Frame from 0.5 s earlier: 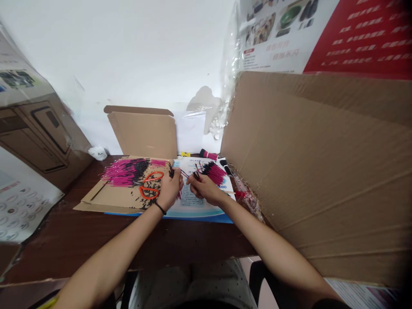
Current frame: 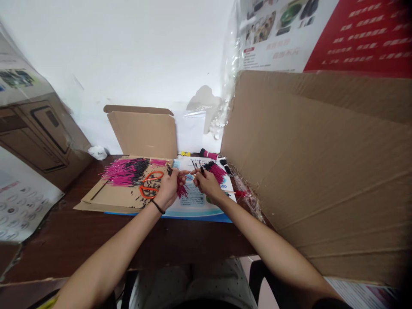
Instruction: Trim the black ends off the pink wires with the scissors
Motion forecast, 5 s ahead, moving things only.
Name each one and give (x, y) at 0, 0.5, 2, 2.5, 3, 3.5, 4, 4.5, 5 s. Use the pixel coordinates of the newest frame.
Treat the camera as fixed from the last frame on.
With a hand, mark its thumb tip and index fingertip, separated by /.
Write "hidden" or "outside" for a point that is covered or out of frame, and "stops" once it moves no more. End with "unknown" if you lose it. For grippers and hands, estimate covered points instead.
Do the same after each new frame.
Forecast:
right hand: (195, 170)/(192, 174) (187, 177)/(189, 184) (189, 178)/(191, 180) (192, 174)/(193, 182) (192, 172)/(195, 180) (193, 172)/(196, 180) (195, 167)/(198, 177) (192, 177)/(189, 182) (192, 175)/(185, 174)

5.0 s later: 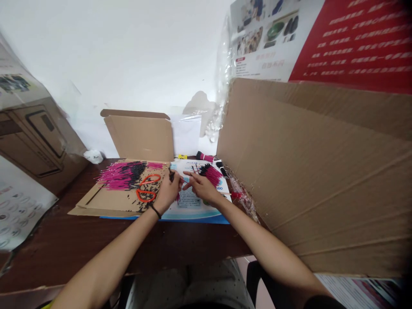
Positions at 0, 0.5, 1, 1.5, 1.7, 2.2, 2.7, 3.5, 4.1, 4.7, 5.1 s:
loose handful of black-tipped pink wires: (210, 173) (210, 173) (209, 174) (209, 171) (210, 170) (197, 173) (199, 173) (197, 175) stops
right hand: (189, 177)/(182, 176) (185, 182)/(184, 189) (208, 176)/(210, 173) (211, 168)/(210, 165) (209, 168)/(208, 165) (193, 174)/(197, 175) (192, 170)/(197, 176) (189, 178)/(196, 180) stops

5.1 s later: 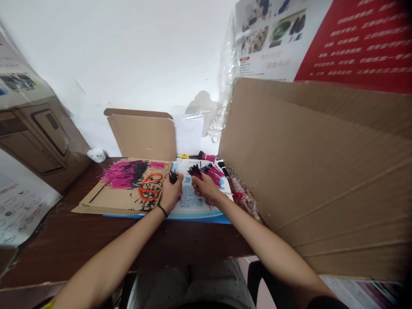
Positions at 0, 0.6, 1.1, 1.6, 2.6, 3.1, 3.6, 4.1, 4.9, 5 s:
aligned bundle of black-tipped pink wires: (174, 182) (173, 183) (190, 190) (193, 192) (181, 185) (180, 184) (174, 182) stops
loose handful of black-tipped pink wires: (197, 174) (195, 176) (211, 169) (211, 170) (209, 170) (204, 172) (194, 176) stops
left hand: (184, 173)/(181, 176) (183, 173)/(177, 181) (203, 186)/(197, 190) (206, 197)/(200, 198) (190, 177)/(186, 175) (190, 178)/(186, 186) (186, 174)/(183, 182) (184, 172)/(180, 178) (176, 170)/(174, 176) (181, 170)/(177, 177)
right hand: (190, 177)/(195, 179) (188, 179)/(191, 180) (204, 165)/(208, 171) (204, 165)/(207, 170) (202, 167)/(204, 169) (198, 170)/(199, 172) (188, 179)/(190, 180) stops

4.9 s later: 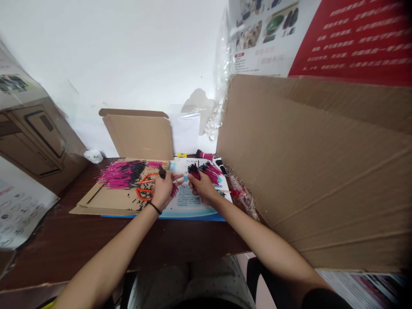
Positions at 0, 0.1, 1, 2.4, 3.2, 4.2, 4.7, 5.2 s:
left hand: (173, 169)/(171, 175) (178, 169)/(175, 176) (182, 169)/(176, 180) (175, 169)/(172, 178) (178, 171)/(173, 179) (167, 166)/(168, 172) (184, 171)/(179, 177) (182, 170)/(177, 178)

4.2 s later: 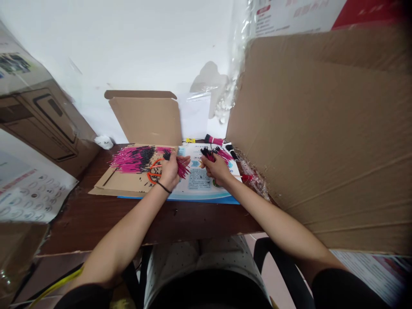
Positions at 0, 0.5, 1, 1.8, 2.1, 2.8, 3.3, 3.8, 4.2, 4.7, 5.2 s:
left hand: (176, 150)/(178, 156) (194, 155)/(189, 161) (192, 154)/(188, 162) (197, 157)/(191, 163) (186, 152)/(184, 161) (184, 151)/(182, 160) (196, 158)/(191, 163) (194, 155)/(188, 162) (188, 154)/(185, 161) (195, 154)/(189, 163) (187, 154)/(182, 162)
right hand: (201, 156)/(205, 158) (195, 160)/(199, 161) (197, 158)/(201, 161) (198, 158)/(199, 160) (202, 154)/(204, 158) (201, 156)/(205, 158) (198, 158)/(199, 161) (196, 157)/(199, 161) (199, 159)/(200, 162) (195, 160)/(197, 163) (205, 153)/(204, 157)

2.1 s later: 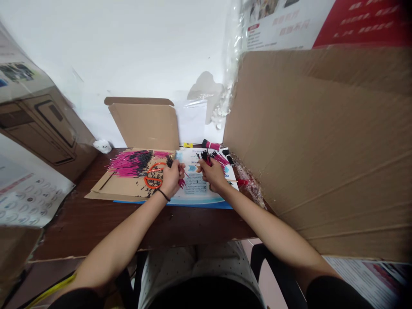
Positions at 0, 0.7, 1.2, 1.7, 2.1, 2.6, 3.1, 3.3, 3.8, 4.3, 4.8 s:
loose handful of black-tipped pink wires: (208, 160) (203, 162) (200, 164) (202, 163) (204, 163) (200, 164) (209, 160) (203, 162) (201, 164) (201, 164) (208, 161)
left hand: (182, 157)/(181, 166) (180, 156)/(178, 165) (192, 163)/(187, 167) (190, 160)/(184, 167) (184, 158)/(181, 165) (191, 159)/(185, 168) (183, 159)/(178, 166) (187, 159)/(182, 166) stops
right hand: (198, 159)/(201, 163) (197, 161)/(201, 163) (194, 163)/(196, 165) (193, 162)/(195, 166) (195, 164)/(196, 167) (191, 165)/(193, 168) (201, 158)/(200, 161) (196, 160)/(195, 163) (195, 163)/(196, 166) (193, 163)/(194, 167) (199, 158)/(200, 163)

